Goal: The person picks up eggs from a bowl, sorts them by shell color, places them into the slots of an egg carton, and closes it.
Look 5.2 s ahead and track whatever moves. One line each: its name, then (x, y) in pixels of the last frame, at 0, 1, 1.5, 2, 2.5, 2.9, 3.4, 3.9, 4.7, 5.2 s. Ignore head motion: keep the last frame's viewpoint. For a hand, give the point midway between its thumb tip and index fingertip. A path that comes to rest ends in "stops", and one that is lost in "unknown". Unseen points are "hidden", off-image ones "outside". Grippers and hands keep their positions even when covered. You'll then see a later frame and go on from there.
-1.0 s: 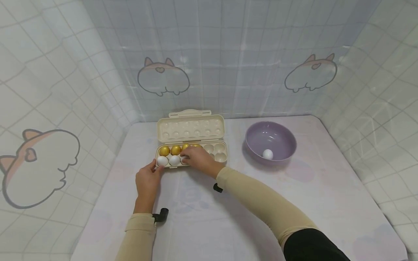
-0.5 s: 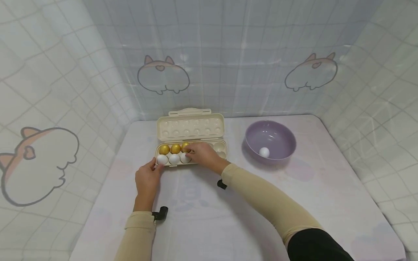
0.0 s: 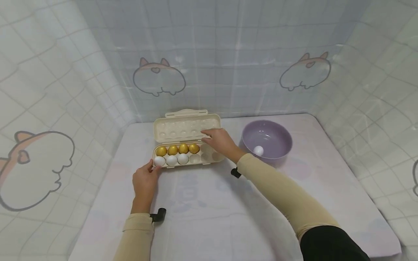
white egg: (259, 151) (259, 151) (262, 152) (262, 152) (263, 150) (259, 135) (246, 127) (229, 128) (204, 140) (198, 146)
right hand: (195, 136) (257, 140) (254, 147) (253, 153) (253, 146) (250, 132) (239, 122) (221, 126) (195, 139) (189, 146)

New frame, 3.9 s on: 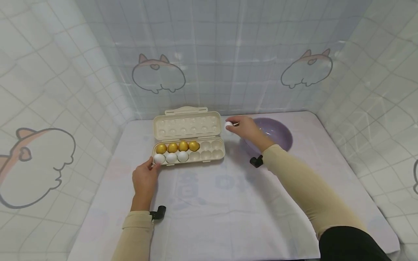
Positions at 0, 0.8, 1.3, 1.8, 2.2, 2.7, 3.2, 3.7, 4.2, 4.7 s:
white egg: (229, 126) (204, 138) (198, 144) (195, 151) (194, 156) stops
cream egg carton with hinged lid: (188, 138) (188, 138) (188, 138) (188, 138) (188, 138) (188, 138) (188, 138) (188, 139) (188, 138) (187, 148)
right hand: (221, 124) (195, 137) (189, 144) (186, 151) (188, 152) (190, 150) (206, 124) (212, 120) (210, 115) (191, 143)

